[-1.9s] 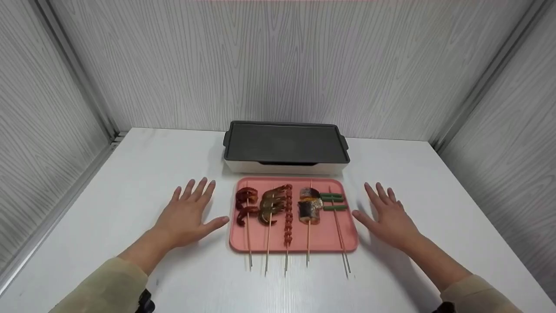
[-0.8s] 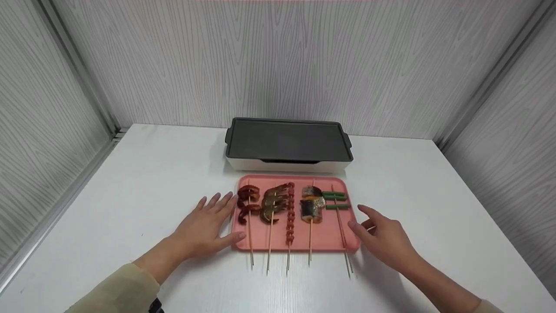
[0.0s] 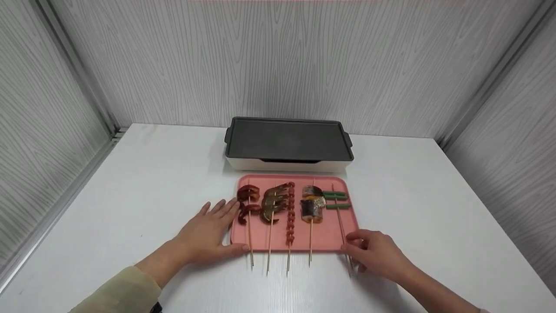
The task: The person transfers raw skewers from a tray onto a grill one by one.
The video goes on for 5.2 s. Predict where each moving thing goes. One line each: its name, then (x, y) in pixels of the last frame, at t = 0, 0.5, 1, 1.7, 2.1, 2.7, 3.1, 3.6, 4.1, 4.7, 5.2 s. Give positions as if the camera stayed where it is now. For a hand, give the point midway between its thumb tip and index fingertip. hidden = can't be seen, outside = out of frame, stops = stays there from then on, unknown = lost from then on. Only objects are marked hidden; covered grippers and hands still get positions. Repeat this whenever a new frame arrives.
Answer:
green pepper skewer: (336, 203) (336, 203) (338, 193) (344, 140) (341, 132) (333, 133) stops
right hand: (339, 240) (338, 246) (345, 239) (344, 180) (341, 165) (337, 162) (336, 161) (340, 168) (339, 202) (318, 234) (308, 238)

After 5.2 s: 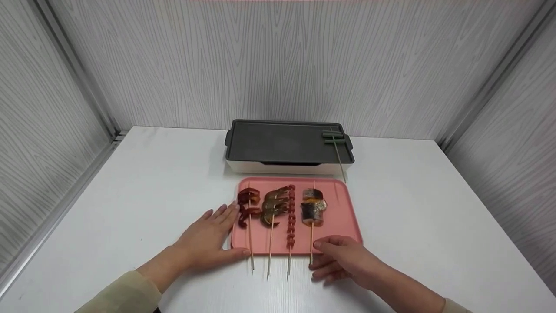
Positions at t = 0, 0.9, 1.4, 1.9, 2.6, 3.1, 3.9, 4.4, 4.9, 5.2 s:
silver fish chunk skewer: (313, 210) (316, 209) (317, 209) (321, 203) (314, 156) (310, 140) stops
right hand: (309, 241) (314, 245) (320, 244) (324, 243) (319, 193) (310, 163) (310, 166) (318, 183) (327, 210) (307, 246)

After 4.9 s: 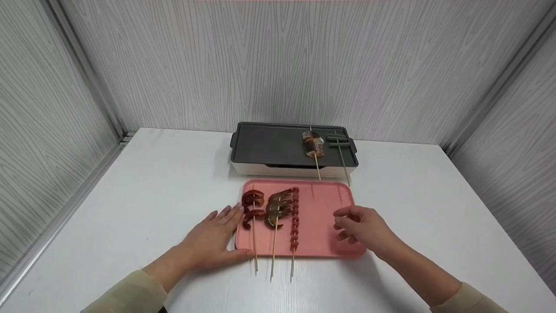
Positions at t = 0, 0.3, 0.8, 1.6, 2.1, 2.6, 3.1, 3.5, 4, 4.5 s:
thin red meat skewer: (295, 219) (295, 219) (295, 219) (306, 207) (298, 160) (296, 148) stops
right hand: (331, 213) (310, 248) (286, 266) (304, 259) (299, 205) (294, 176) (296, 170) (300, 173) (332, 188) (351, 203)

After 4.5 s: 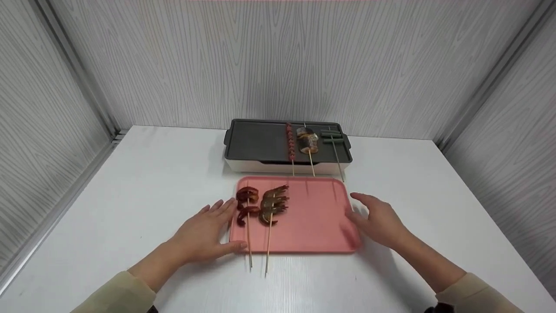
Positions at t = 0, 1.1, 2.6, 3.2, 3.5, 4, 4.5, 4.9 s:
dark red octopus skewer: (248, 207) (248, 207) (247, 187) (249, 142) (244, 136) stops
left hand: (238, 218) (242, 243) (245, 241) (245, 187) (241, 174) (238, 169) (235, 169) (233, 187)
right hand: (345, 199) (334, 211) unknown

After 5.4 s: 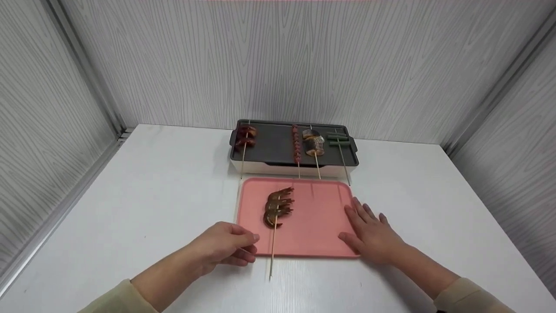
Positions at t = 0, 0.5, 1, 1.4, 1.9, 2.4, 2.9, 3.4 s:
raw shrimp skewer: (277, 209) (277, 209) (277, 208) (277, 207) (273, 205) (270, 178) (271, 142) (271, 134)
left hand: (254, 235) (267, 261) (273, 264) (274, 262) (270, 258) (269, 234) (271, 188) (274, 170)

